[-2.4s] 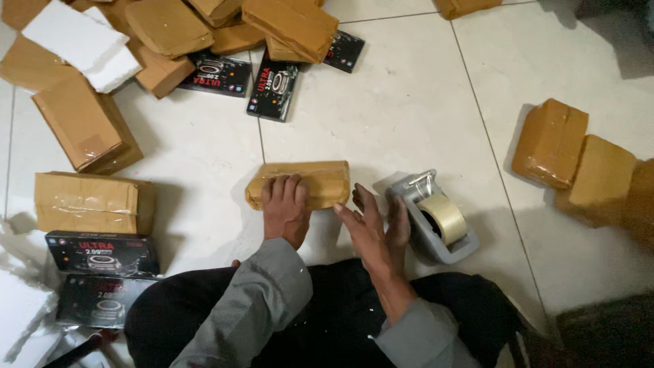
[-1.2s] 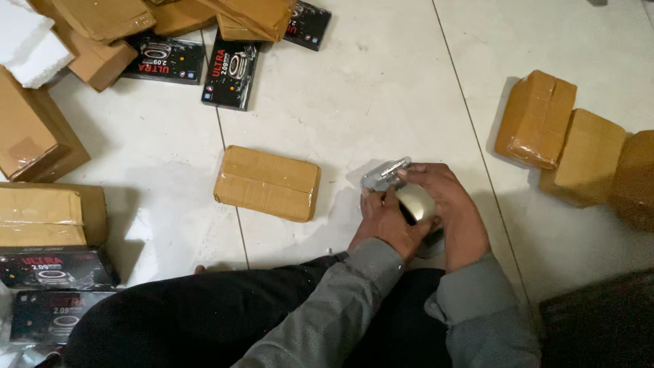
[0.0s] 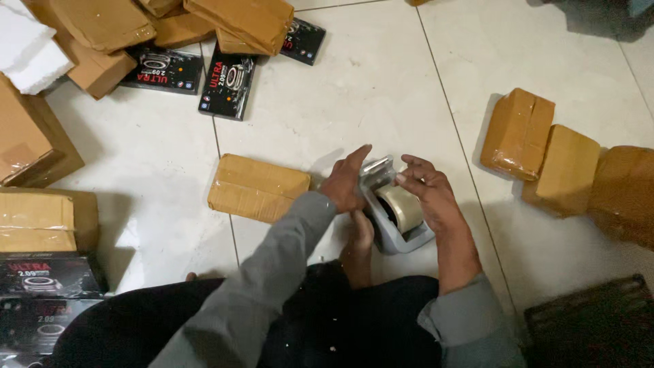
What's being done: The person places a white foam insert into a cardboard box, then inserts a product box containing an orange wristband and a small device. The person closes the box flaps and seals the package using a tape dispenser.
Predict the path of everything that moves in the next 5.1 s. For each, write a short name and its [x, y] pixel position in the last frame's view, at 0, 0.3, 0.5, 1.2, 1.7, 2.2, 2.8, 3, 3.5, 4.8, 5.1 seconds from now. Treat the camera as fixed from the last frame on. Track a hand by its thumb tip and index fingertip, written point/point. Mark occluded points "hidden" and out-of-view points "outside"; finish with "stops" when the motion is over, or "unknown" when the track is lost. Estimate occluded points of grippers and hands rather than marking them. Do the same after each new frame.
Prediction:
grey tape dispenser with tape roll: [396, 208] [393, 204] [393, 198] [372, 135] [367, 124] [378, 139] [380, 145] stops
strip of clear tape: hidden hidden hidden hidden hidden hidden [360, 186] [356, 197] [359, 202] [351, 202] [317, 224]
left hand: [361, 204]/[368, 146] [361, 198]/[392, 148] [365, 189]/[388, 153] [366, 192]/[345, 137] [356, 177]/[351, 140] [351, 173]/[358, 140] [364, 178]/[362, 190] [369, 191]/[368, 192] [362, 189]/[368, 191] [352, 213]/[356, 209] [317, 239]/[309, 228]
right hand: [401, 179]/[398, 182] [400, 174]/[395, 180] [396, 165]/[392, 173] [374, 134]/[373, 132] [343, 172]/[346, 170] [342, 212]/[345, 205] [358, 221]/[358, 205] [360, 228]/[355, 214] [364, 220]/[362, 215] [356, 196]/[360, 199] [322, 212]/[322, 206]

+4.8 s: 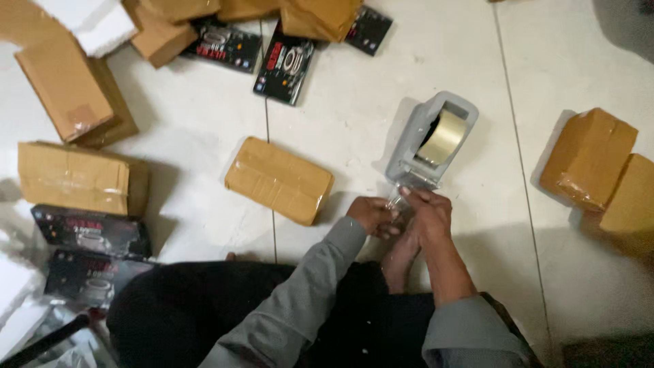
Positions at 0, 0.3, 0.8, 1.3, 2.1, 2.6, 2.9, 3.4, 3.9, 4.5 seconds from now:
brown taped cardboard box: [279, 181] [279, 181] [279, 181] [279, 181] [283, 188] [293, 181] [292, 189] [281, 184] stops
strip of clear tape: [396, 203] [362, 223] [323, 202] [326, 200] [321, 200] [324, 191] hidden hidden hidden hidden
left hand: [395, 215]/[399, 211] [358, 238]/[350, 225] [316, 213]/[301, 211] [325, 211]/[315, 210] [322, 228]/[294, 213] [285, 224]/[318, 148] [301, 225]/[300, 154] [301, 219]/[289, 150] stops
right hand: [402, 197]/[405, 201] [368, 211]/[368, 205] [324, 193]/[333, 177] [330, 187]/[352, 160] [330, 191]/[340, 178] [354, 189]/[355, 181] [348, 178]/[343, 160] [320, 172]/[334, 147] [306, 224]/[312, 166] [291, 237]/[303, 176]

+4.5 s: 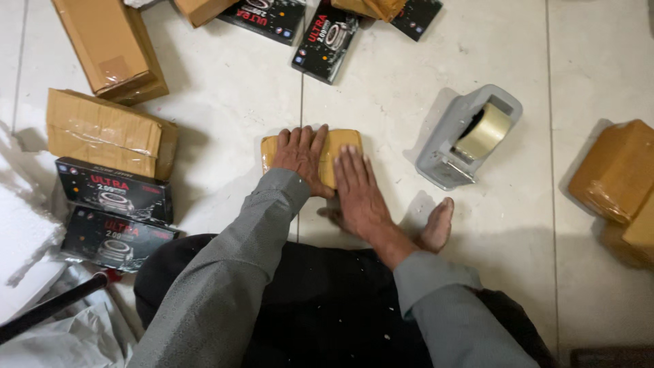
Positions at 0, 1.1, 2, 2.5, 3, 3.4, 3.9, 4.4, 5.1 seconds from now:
brown taped cardboard box: [312, 160] [330, 163] [359, 179] [348, 182] [335, 179] stops
strip of clear tape: hidden hidden hidden hidden hidden hidden [462, 178] [454, 185] [375, 169]
left hand: [332, 200]/[322, 126] [346, 170]/[310, 120] [375, 163]/[367, 109] [343, 177]/[301, 147] [429, 197]/[434, 182] [438, 213]/[441, 175] [444, 181]/[453, 164] [475, 170]/[455, 177] [379, 152]/[378, 145]
right hand: [318, 215]/[338, 154] [367, 164]/[387, 147] [386, 230]/[434, 204] [392, 204]/[389, 184] [490, 171]/[484, 182] [465, 152]/[469, 166] [458, 189]/[451, 193] [454, 196]/[462, 197] [386, 183]/[410, 163]

